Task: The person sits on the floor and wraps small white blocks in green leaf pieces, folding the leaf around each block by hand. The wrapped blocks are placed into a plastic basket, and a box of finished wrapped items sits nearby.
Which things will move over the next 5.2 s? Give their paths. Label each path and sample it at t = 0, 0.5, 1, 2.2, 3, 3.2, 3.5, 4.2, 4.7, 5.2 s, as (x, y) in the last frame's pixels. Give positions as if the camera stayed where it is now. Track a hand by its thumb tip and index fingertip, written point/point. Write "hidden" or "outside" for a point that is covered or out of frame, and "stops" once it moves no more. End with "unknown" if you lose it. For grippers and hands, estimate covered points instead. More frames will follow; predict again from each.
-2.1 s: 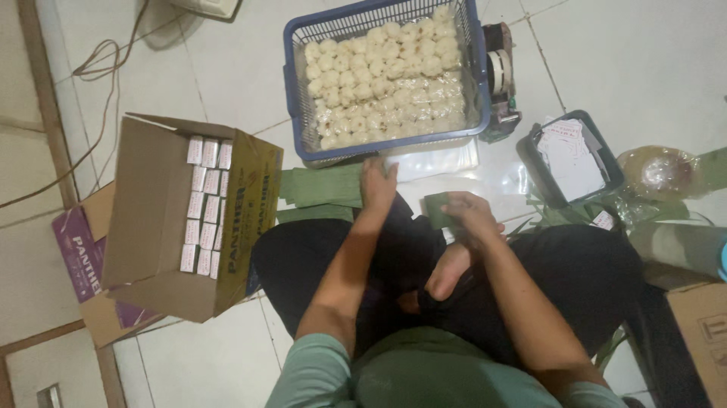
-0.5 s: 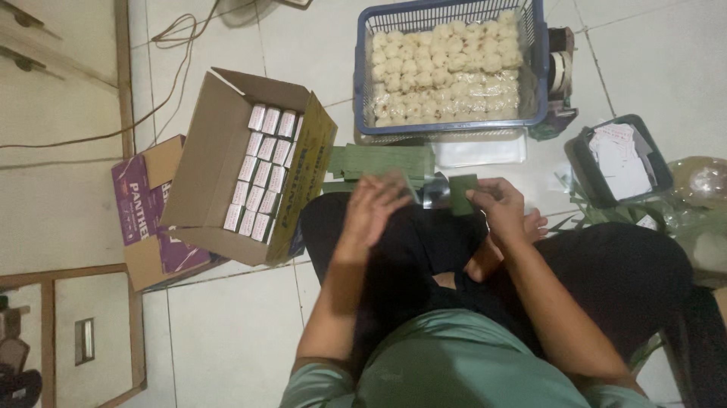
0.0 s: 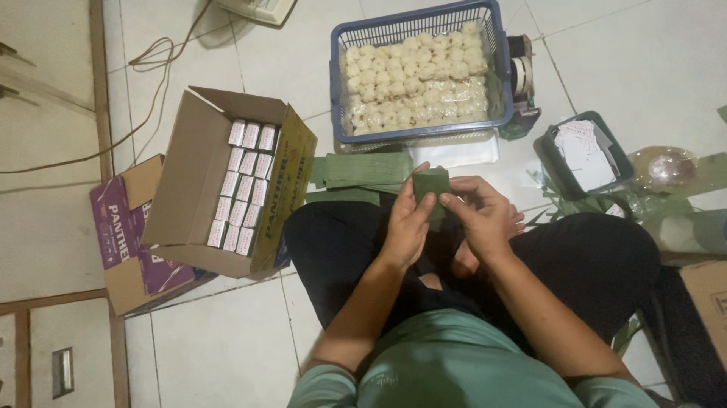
green leaf-wrapped packet: (431, 190) (440, 208) (429, 206) (416, 194) (402, 208) (405, 204) (426, 207) (453, 193) (459, 171) (449, 155)
clear plastic wrapper: (429, 195) (430, 198) (427, 201) (422, 194) (406, 203) (408, 200) (426, 203) (453, 193) (459, 172) (449, 156)
white label with red print: hidden hidden hidden (527, 185) (406, 210) (409, 207) (426, 195) hidden hidden (448, 148)
left hand: (432, 195)/(428, 166) (447, 208)/(438, 183) (437, 200)/(432, 189) (427, 188)/(415, 175) (416, 201)/(392, 177) (410, 198)/(398, 179) (427, 202)/(423, 184) (435, 184)/(438, 182) (440, 170)/(438, 165) (443, 179)/(446, 172)
right hand: (444, 199)/(450, 186) (453, 205)/(452, 201) (519, 177)/(518, 165) (537, 173)/(536, 171) (423, 205)/(420, 191) (416, 226)/(422, 188) (446, 207)/(442, 181) (522, 106)/(522, 107) (533, 120)/(538, 118) (479, 159)/(480, 144)

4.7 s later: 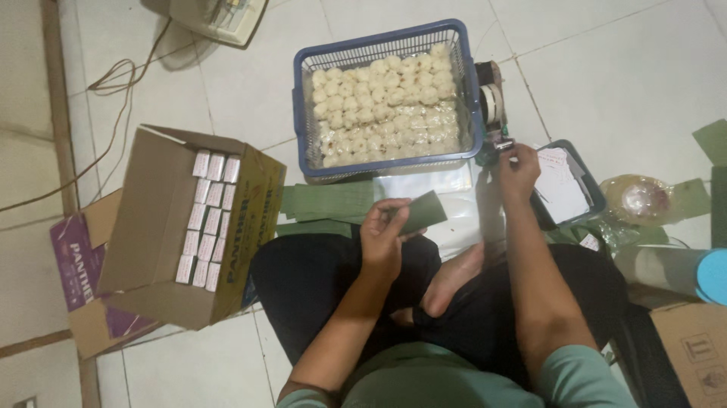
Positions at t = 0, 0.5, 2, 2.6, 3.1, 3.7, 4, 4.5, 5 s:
green leaf-wrapped packet: (423, 212) (404, 208) (215, 193) hidden hidden hidden hidden hidden hidden
clear plastic wrapper: (423, 212) (404, 208) (215, 193) hidden hidden hidden hidden hidden hidden
white label with red print: hidden (403, 201) (214, 189) hidden hidden hidden hidden hidden hidden
left hand: (403, 212)/(402, 204) (399, 232)/(401, 226) (246, 196)/(232, 196) (312, 169)/(305, 159) (442, 230)/(436, 223) (390, 220)/(368, 213) (397, 222)/(405, 212) (408, 168)/(404, 168) (456, 211)/(443, 205)
right hand: (504, 147)/(508, 145) (440, 205)/(441, 188) (365, 232)/(363, 207) (495, 207)/(497, 198) (480, 203)/(483, 198) (471, 209)/(477, 193) (471, 209)/(479, 193) (469, 213)/(481, 187) (466, 220)/(476, 190)

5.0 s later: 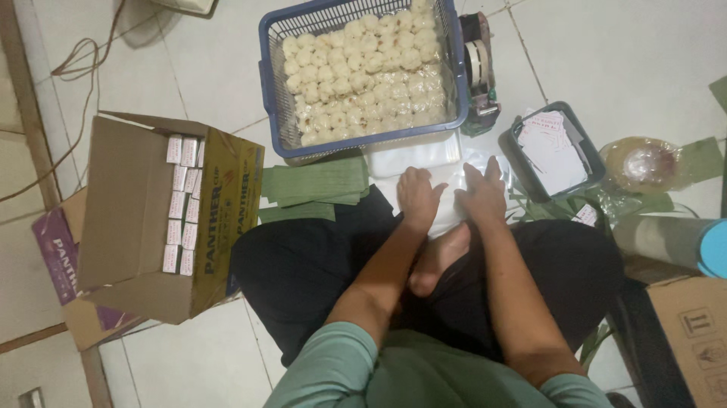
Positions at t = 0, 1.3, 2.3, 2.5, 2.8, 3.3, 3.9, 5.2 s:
thin translucent plastic sheet: (429, 203) (429, 203) (429, 203) (429, 203) (429, 203) (429, 203) (429, 203) (402, 209)
left hand: (445, 183)/(430, 177) (416, 167)/(396, 137) (424, 214)/(422, 185) (445, 202)/(437, 169) (470, 225)/(462, 215) (454, 224)/(455, 200) (439, 209)/(435, 210) (384, 198)/(382, 195)
right hand: (455, 192)/(466, 159) (457, 181)/(469, 157) (443, 194)/(441, 190) (471, 171)/(474, 170) (487, 163)/(492, 157) (458, 171)/(458, 168) (444, 180)/(447, 156) (436, 199)/(431, 168)

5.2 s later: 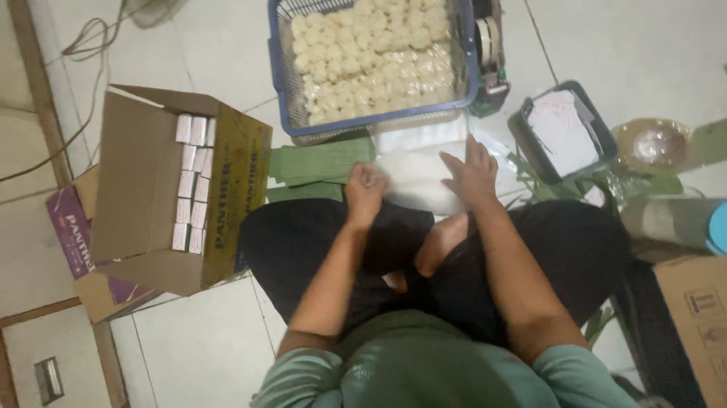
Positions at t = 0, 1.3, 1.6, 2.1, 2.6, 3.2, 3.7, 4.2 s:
thin translucent plastic sheet: (411, 176) outside (371, 24) (379, 128) (322, 307) (278, 334) (305, 256) (332, 234)
small white food block: hidden hidden (373, 62) (406, 134) (426, 184) (401, 206) (397, 186) (405, 178)
left hand: (391, 178)/(389, 176) (372, 58)/(371, 45) (372, 75)/(377, 67) (401, 135)/(400, 119) (373, 181)/(388, 173) (373, 187)/(400, 157) (393, 179)/(382, 147) (416, 186)/(412, 146)
right hand: (442, 181)/(438, 149) (443, 177)/(447, 150) (444, 172)/(446, 146) (437, 162)/(445, 135) (425, 196)/(438, 169) (398, 209)/(391, 190) (406, 189)/(397, 172) (408, 198)/(417, 168)

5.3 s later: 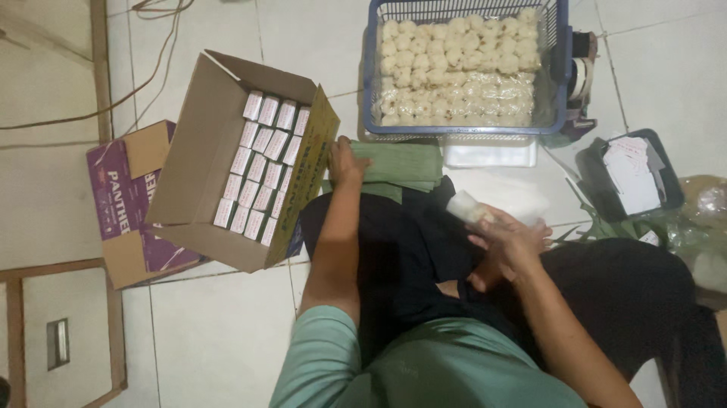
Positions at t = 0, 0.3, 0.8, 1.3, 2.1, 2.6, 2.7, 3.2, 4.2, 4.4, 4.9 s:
green leaf strip: (393, 161) (388, 161) (460, 222) (520, 228) (522, 232) (494, 227) (495, 223) (539, 201) (543, 228) (540, 249) outside
clear plastic wrapper: hidden hidden hidden hidden hidden hidden hidden hidden (562, 192) (572, 186) (542, 191)
left hand: (371, 158)/(348, 138) (358, 150)/(349, 149) (436, 180)/(464, 190) (508, 211)/(498, 182) (498, 223)/(480, 170) (475, 214)/(465, 196) (473, 205)/(467, 196) (548, 139)/(547, 142) (569, 122)/(557, 121) (585, 126)/(567, 117) (559, 138)/(552, 135)
right hand: (485, 221)/(481, 206) (490, 227)/(485, 217) (479, 220)/(478, 203) (508, 231)/(501, 218) (508, 224)/(517, 204) (483, 225)/(501, 208) (488, 220)/(502, 203) (504, 197)/(511, 188) (512, 217)/(507, 209) (525, 248)/(522, 235) outside

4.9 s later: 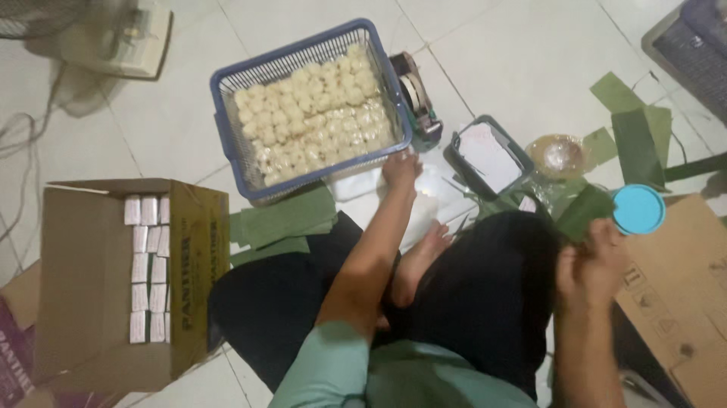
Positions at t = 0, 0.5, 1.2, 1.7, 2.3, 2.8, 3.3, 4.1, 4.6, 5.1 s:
green leaf strip: (585, 213) (402, 236) (356, 245) (362, 243) (374, 253) (378, 252) (350, 247) (325, 258) (363, 254) (370, 247)
clear plastic wrapper: (425, 195) (368, 233) (354, 246) (363, 239) (378, 252) (382, 252) (355, 245) (332, 249) (364, 248) (371, 246)
white label with red print: hidden hidden hidden hidden (482, 145) (485, 145) (420, 232) (331, 262) (357, 242) hidden
left hand: (418, 146)/(413, 144) (366, 220)/(358, 219) (350, 253)/(327, 213) (370, 242)/(355, 215) (379, 246)/(371, 228) (386, 243)/(378, 225) (359, 239)/(344, 219) (338, 242)/(319, 228) (359, 243)/(358, 232) (352, 236)/(356, 236)
right hand: (585, 224)/(583, 224) (406, 237)/(406, 218) (371, 246)/(378, 230) (377, 241)/(376, 232) (473, 159)/(480, 147) (488, 148)/(493, 149) (432, 232)/(427, 228) (347, 269)/(343, 246) (376, 255)/(364, 234) (427, 118)/(426, 117)

